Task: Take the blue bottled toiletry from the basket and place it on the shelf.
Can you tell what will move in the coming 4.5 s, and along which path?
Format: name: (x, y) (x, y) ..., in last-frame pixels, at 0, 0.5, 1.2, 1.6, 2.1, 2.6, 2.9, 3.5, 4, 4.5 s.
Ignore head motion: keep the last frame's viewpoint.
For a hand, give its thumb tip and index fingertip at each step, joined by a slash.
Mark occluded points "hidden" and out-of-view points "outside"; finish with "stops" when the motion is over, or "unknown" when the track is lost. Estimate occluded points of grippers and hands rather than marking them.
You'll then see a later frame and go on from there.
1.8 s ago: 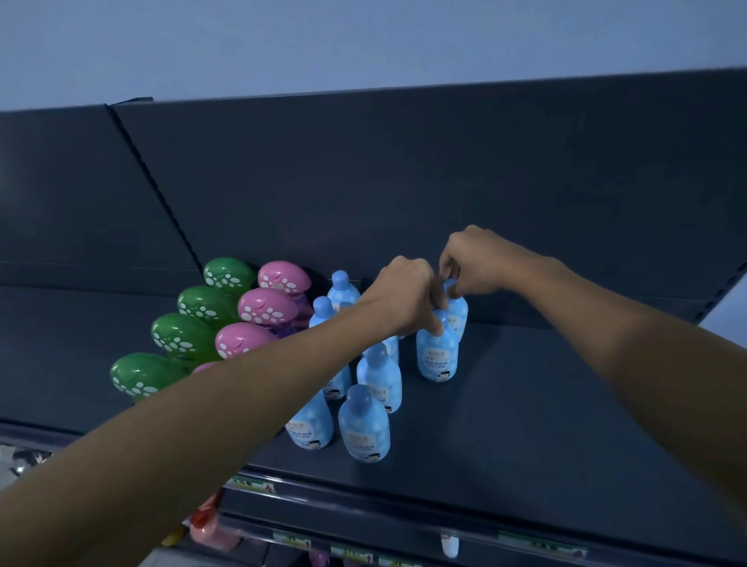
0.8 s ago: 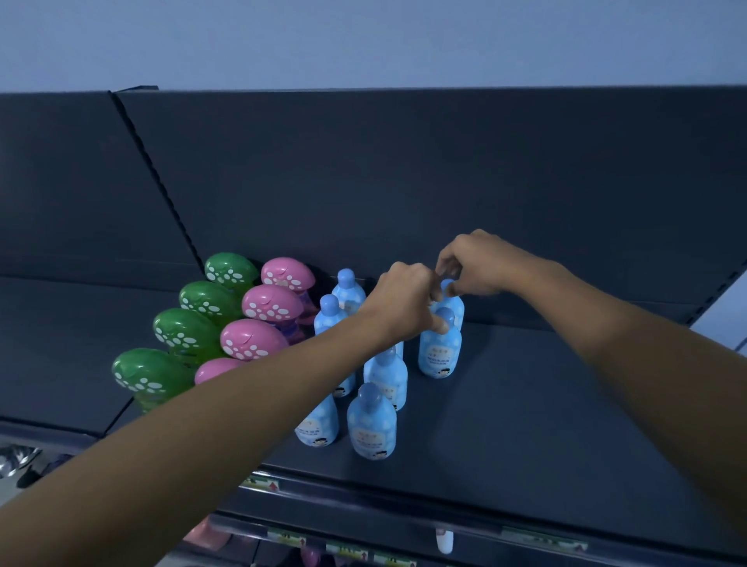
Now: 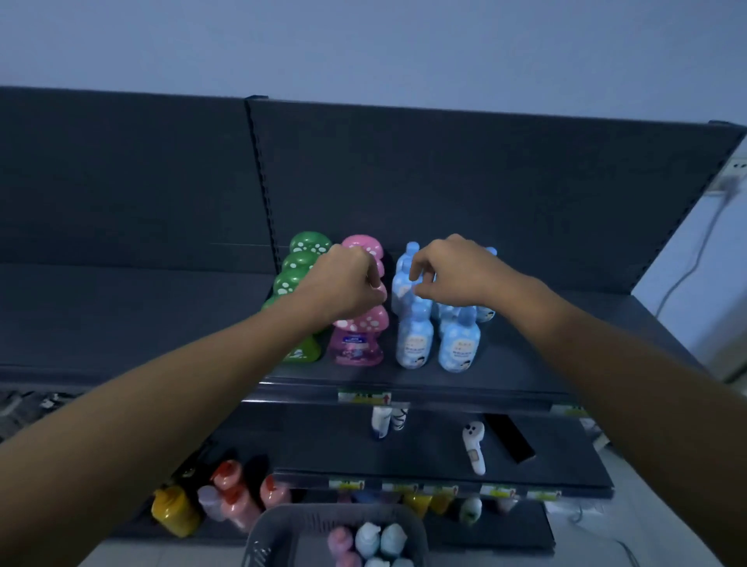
blue toiletry bottle: hidden outside outside outside outside outside outside outside (300, 519) (330, 479)
blue toiletry bottle: hidden outside outside outside outside outside outside outside (365, 515) (407, 489)
left hand: (377, 293)/(374, 292) (293, 434)/(293, 424) outside outside outside outside outside (278, 550)/(291, 530) (312, 487)/(323, 463) (344, 444)/(355, 414)
right hand: (419, 288)/(413, 282) (339, 429)/(338, 423) outside outside outside outside outside outside/(322, 549) (373, 505)/(369, 493) (413, 464)/(413, 452)

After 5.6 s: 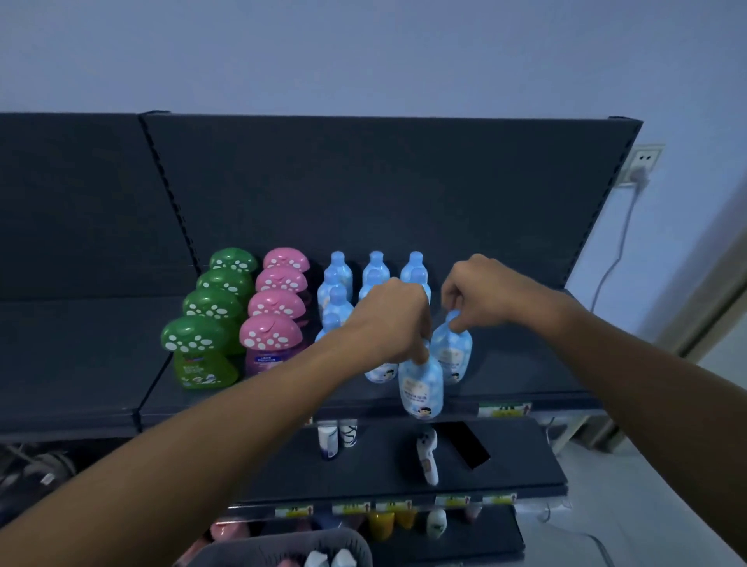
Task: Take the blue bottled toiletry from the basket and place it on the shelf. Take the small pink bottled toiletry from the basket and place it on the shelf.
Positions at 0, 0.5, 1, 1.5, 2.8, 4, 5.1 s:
blue toiletry bottle: (421, 386) (424, 356) (424, 353) (422, 350) (428, 346) stops
blue toiletry bottle: (451, 350) (443, 327) (440, 319) (436, 316) (433, 308) (425, 308) (425, 308)
left hand: (424, 355)/(426, 339) (431, 330)/(431, 312) (429, 324)/(429, 309) (427, 317)/(429, 306) (437, 319)/(430, 305) (215, 544)/(223, 537) (265, 565)/(276, 554)
right hand: (456, 327)/(454, 319) (439, 310)/(433, 301) (435, 302)/(434, 293) (429, 297)/(425, 291) (427, 297)/(429, 293) (269, 538)/(267, 530) outside

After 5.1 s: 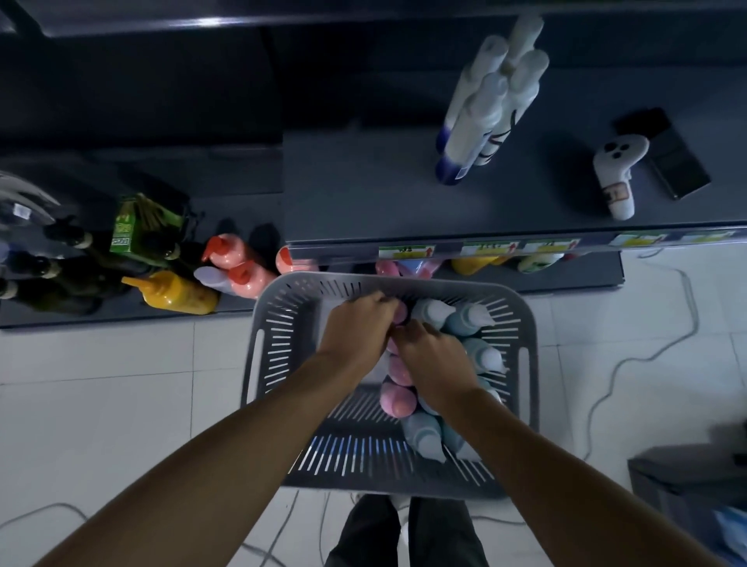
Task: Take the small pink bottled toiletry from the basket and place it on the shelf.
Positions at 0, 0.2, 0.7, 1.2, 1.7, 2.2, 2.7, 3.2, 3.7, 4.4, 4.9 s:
small pink bottle: (398, 312) (402, 311) (387, 317) (384, 316) (587, 306) hidden hidden hidden hidden hidden hidden
small pink bottle: (393, 345) (396, 345) (399, 337) (431, 349) hidden hidden hidden hidden hidden hidden hidden
left hand: (391, 318)/(401, 304) (390, 311)/(398, 304) (383, 310)/(384, 311) (372, 316)/(371, 306) unknown
right hand: (409, 352)/(399, 336) (410, 356)/(401, 337) (417, 366)/(415, 351) (448, 343)/(448, 325) unknown

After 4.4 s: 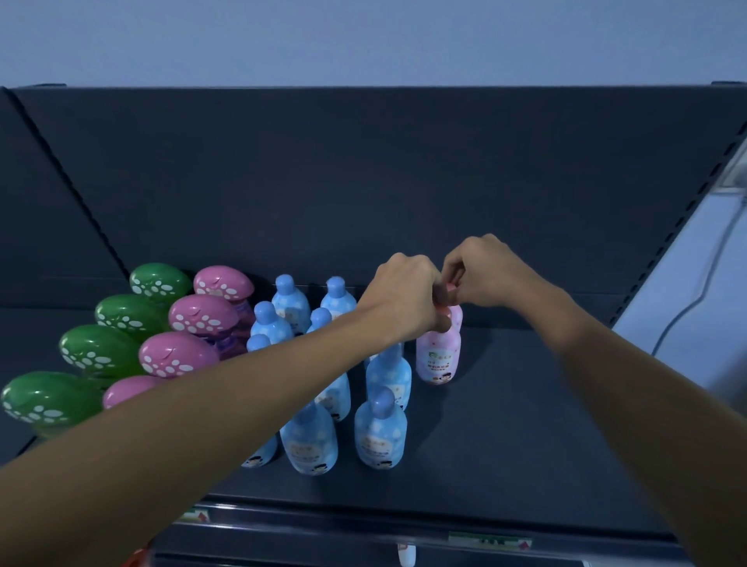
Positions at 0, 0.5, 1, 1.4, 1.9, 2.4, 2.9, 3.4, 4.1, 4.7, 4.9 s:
small pink bottle: (453, 316) (453, 316) (455, 314) (435, 309) stops
left hand: (445, 317)/(441, 308) (444, 320)/(443, 308) (451, 312)/(448, 309) (423, 299)/(412, 298) (209, 334)/(206, 321) outside/(43, 555) outside outside outside outside outside
right hand: (448, 297)/(448, 294) (447, 297)/(446, 292) (453, 296)/(445, 290) (454, 261)/(445, 250) (306, 329)/(300, 315) outside/(123, 561) outside outside outside outside outside

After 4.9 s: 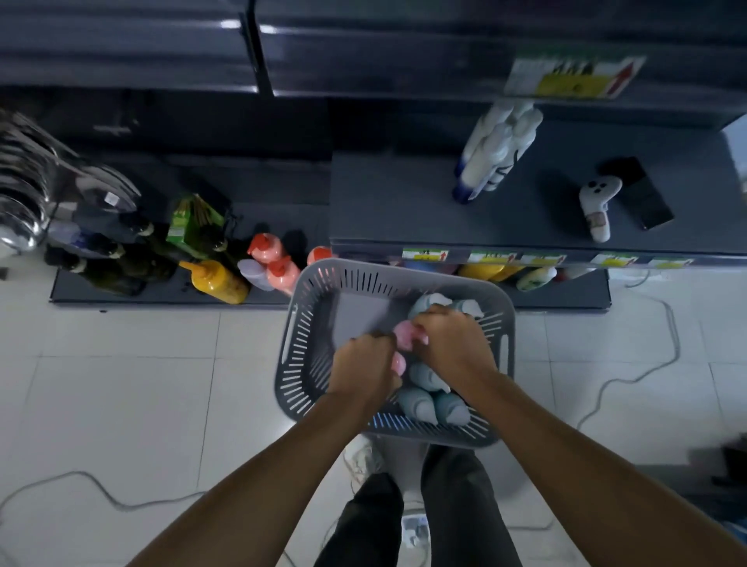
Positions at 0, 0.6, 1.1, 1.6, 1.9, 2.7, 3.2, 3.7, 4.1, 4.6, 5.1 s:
small pink bottle: (398, 364) (460, 309) (653, 251) outside hidden outside outside outside outside outside outside
small pink bottle: (407, 334) (502, 269) outside outside outside outside outside outside outside outside outside
left hand: (395, 362)/(391, 351) (461, 301)/(449, 280) outside/(738, 129) unknown
right hand: (416, 335)/(415, 338) (540, 249)/(532, 244) outside unknown

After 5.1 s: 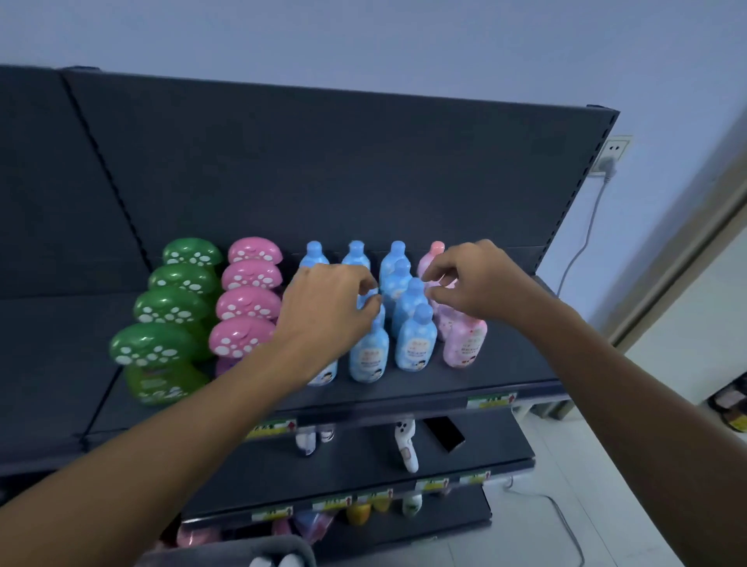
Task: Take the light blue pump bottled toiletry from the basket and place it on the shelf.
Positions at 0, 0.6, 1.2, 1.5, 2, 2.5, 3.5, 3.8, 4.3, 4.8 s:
light blue pump bottle: outside outside outside outside outside outside outside outside (234, 553) (371, 475)
light blue pump bottle: outside outside outside outside outside outside outside outside (307, 530) (434, 445)
left hand: (378, 290)/(373, 283) (213, 529)/(219, 514) outside outside outside outside outside outside (253, 513)/(250, 472) (394, 426)/(380, 404)
right hand: (432, 290)/(427, 286) (283, 516)/(283, 502) outside outside outside outside outside outside (323, 504)/(299, 488) (469, 406)/(440, 402)

